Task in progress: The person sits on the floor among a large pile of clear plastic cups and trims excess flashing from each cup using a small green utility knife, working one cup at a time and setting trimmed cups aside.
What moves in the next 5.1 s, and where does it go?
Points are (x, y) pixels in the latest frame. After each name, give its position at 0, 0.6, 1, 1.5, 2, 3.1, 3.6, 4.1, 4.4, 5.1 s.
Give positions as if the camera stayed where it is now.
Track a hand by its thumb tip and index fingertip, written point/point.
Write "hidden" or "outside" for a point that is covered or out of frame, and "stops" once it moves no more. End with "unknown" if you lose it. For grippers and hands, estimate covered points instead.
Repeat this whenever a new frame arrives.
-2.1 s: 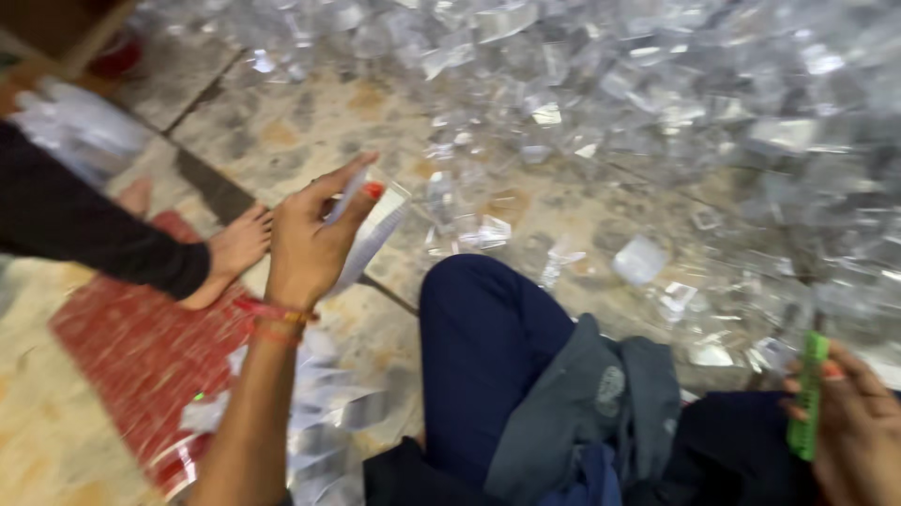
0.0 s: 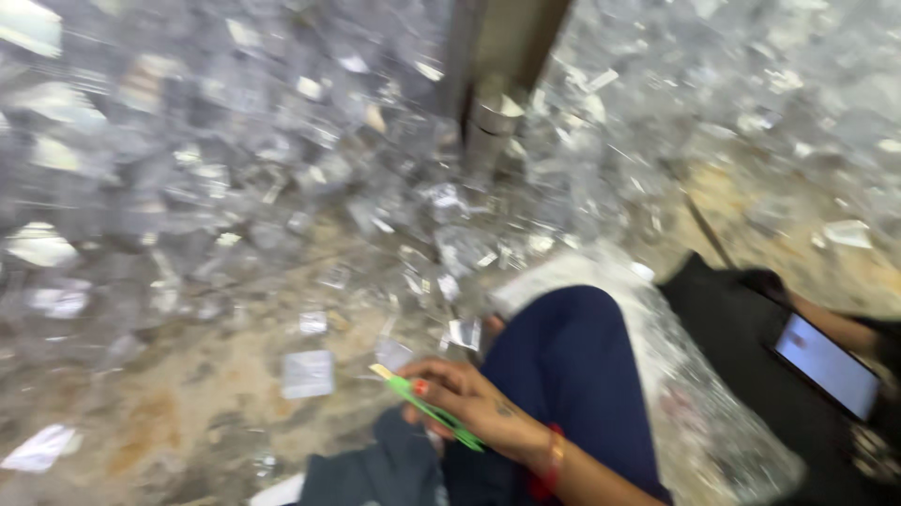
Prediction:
green utility knife: (427, 409) (424, 199) (313, 185) (324, 213) (399, 255) (336, 232) (333, 228) (316, 237) (314, 235) (274, 301)
stack of clear plastic cups: hidden (304, 372) (318, 364) (293, 354) (319, 303) (284, 296) (301, 302) (271, 291) (268, 288) (134, 361)
clear plastic cup: hidden hidden hidden (312, 224) (382, 274) (303, 236) (305, 224) (282, 260) (276, 260) hidden
left hand: (159, 480)/(134, 465) (293, 372)/(267, 342) (298, 350)/(278, 335) (296, 334)/(281, 309) (312, 297)/(302, 270) (233, 272)/(291, 262) (280, 284)/(302, 266) (244, 278)/(262, 255) (237, 272)/(258, 252) (66, 358)/(112, 323)
right hand: (418, 388)/(398, 386) (406, 210)/(397, 204) (338, 179)/(307, 161) (342, 244)/(310, 199) (386, 289)/(375, 257) (302, 233)/(302, 231) (301, 218)/(294, 225) (291, 243)/(279, 245) (292, 238)/(278, 241) (254, 321)/(248, 293)

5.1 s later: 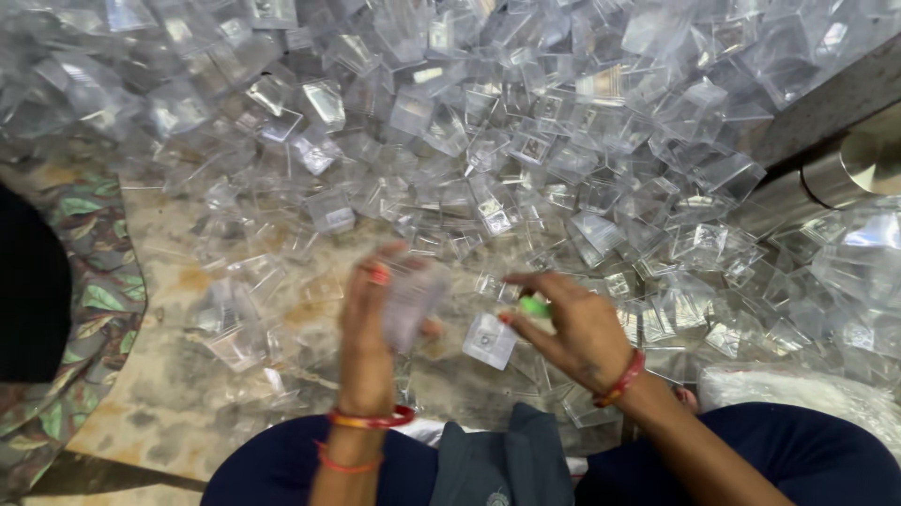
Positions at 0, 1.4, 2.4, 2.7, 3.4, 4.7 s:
green utility knife: (534, 306) (578, 405) (578, 416) (597, 387) (598, 455) (595, 440)
stack of clear plastic cups: (408, 302) (516, 408) (508, 413) (505, 391) (485, 384) (542, 421)
left hand: (372, 275)/(399, 250) (507, 386)/(519, 345) (515, 398)/(519, 350) (506, 384)/(512, 344) (459, 370)/(469, 337) (507, 395)/(522, 382)
right hand: (506, 315)/(510, 282) (552, 404)/(544, 408) (550, 418)/(545, 416) (561, 380)/(547, 379) (592, 402)/(583, 409) (548, 438)/(562, 374)

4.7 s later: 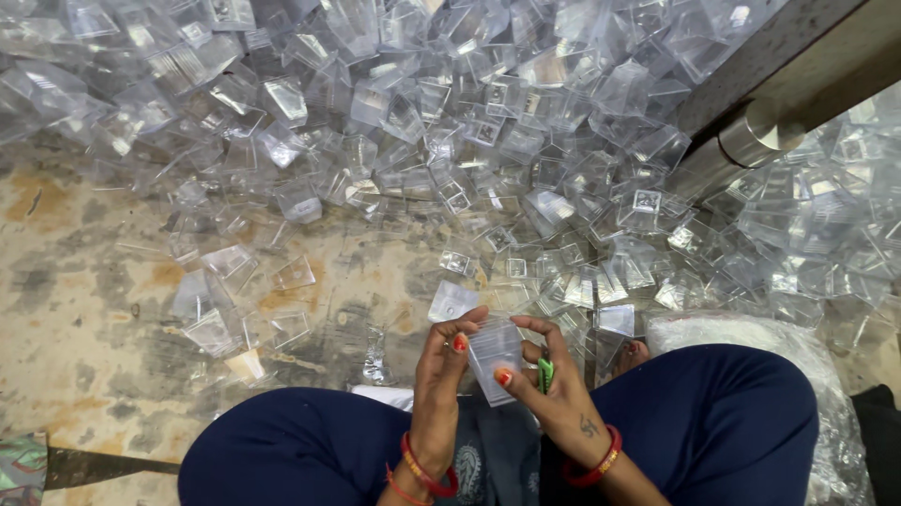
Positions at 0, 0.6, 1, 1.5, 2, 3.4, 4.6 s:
green utility knife: (545, 374) (539, 404) (534, 372) (516, 370) (505, 374) outside hidden
stack of clear plastic cups: (496, 361) (463, 353) (458, 355) (462, 361) (465, 362) (752, 437) hidden
left hand: (461, 337)/(476, 329) (426, 329)/(456, 311) (409, 324)/(450, 321) (426, 341)/(453, 324) (439, 340)/(453, 327) outside/(305, 504) (593, 462)/(595, 416)
right hand: (502, 375)/(515, 322) (536, 393)/(522, 355) (534, 356)/(514, 332) (478, 388)/(512, 384) (480, 381)/(497, 369) (776, 454)/(749, 366) outside

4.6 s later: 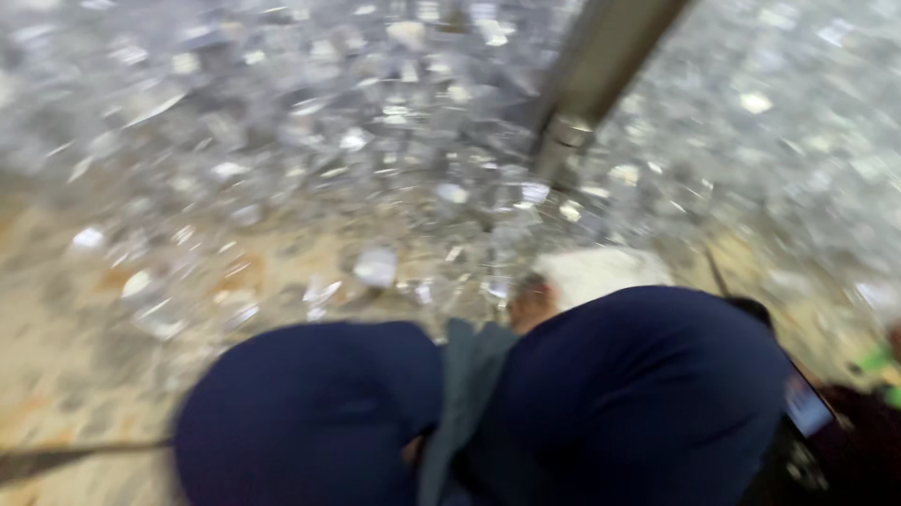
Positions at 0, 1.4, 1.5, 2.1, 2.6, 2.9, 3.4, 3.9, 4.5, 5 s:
green utility knife: hidden (657, 126) (617, 79) (451, 193) (489, 217) (498, 217) (501, 235) (479, 287) (450, 272) (429, 261)
stack of clear plastic cups: hidden (624, 100) (579, 25) (419, 144) (484, 158) (490, 165) (486, 196) (445, 235) (393, 282) (389, 276)
clear plastic bag with white contents: (605, 273) (548, 201) (494, 139) (199, 238) (14, 284) (36, 297) stops
left hand: (497, 324)/(492, 288) (421, 314)/(368, 256) (346, 279)/(225, 205) (80, 238)/(61, 196) (33, 331)/outside (393, 343)/(388, 340) (413, 366)/(412, 344) (427, 330)/(420, 321) (371, 264)/(376, 252) (371, 259)/(372, 244)
right hand: outside (616, 123)/(615, 81) (583, 49)/outside (412, 151)/(408, 117) (486, 151)/(478, 153) (487, 157)/(485, 155) (476, 191)/(480, 183) (442, 236)/(441, 209) (429, 245)/(420, 245) (404, 274)/(429, 278)

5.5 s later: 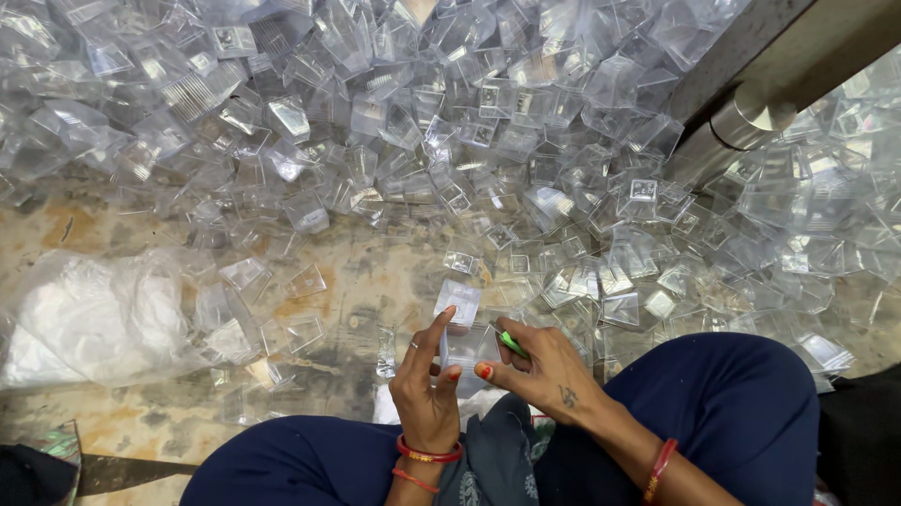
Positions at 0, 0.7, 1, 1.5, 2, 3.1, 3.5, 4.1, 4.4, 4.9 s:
green utility knife: (511, 343) (504, 350) (503, 350) (512, 360) (503, 361) (496, 349) (498, 357) (520, 293) (583, 203) (583, 184)
stack of clear plastic cups: (469, 360) (462, 367) (463, 367) (459, 364) (457, 361) (460, 371) (459, 370) (435, 334) (409, 255) (428, 270)
left hand: (461, 360)/(448, 307) (418, 335)/(467, 332) (421, 331)/(469, 333) (417, 330)/(464, 331) (417, 330)/(459, 328) (418, 322)/(482, 323) (414, 322)/(479, 322) (394, 294)/(437, 290) (368, 218)/(414, 215) (420, 227)/(436, 233)
right hand: (479, 371)/(516, 362) (479, 395)/(507, 365) (475, 393)/(498, 363) (478, 390)/(508, 374) (477, 381)/(502, 374) (468, 384)/(485, 360) (471, 381)/(499, 375) (501, 316)/(513, 310) (561, 214)/(553, 189) (562, 189)/(559, 197)

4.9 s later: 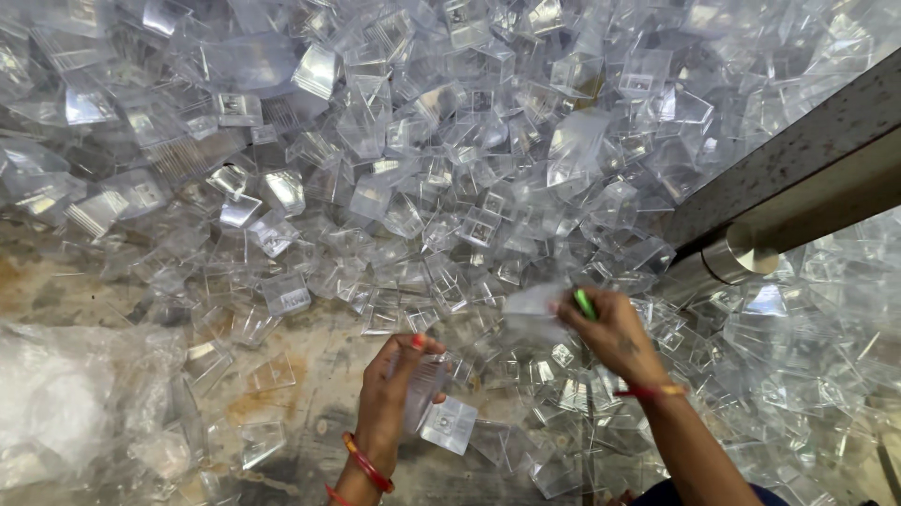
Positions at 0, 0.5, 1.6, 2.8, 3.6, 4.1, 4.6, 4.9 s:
green utility knife: (584, 304) (549, 373) (524, 355) (521, 398) (539, 321) (520, 294) (498, 303) (505, 311)
stack of clear plastic cups: (420, 389) (452, 410) (455, 405) (353, 363) (382, 366) (395, 366) stops
short stack of clear plastic cups: (535, 309) (503, 362) (471, 373) hidden hidden hidden hidden hidden
left hand: (417, 340)/(431, 344) (463, 371)/(472, 342) (460, 372)/(464, 340) (315, 324)/(344, 305) (337, 326)/(379, 312) (362, 326)/(388, 312) stops
right hand: (563, 306)/(558, 312) (513, 361)/(506, 370) (491, 356)/(479, 358) (457, 439)/(473, 389) (476, 330)/(521, 289) (502, 307)/(513, 283) (479, 311)/(497, 303) (481, 318)/(493, 293)

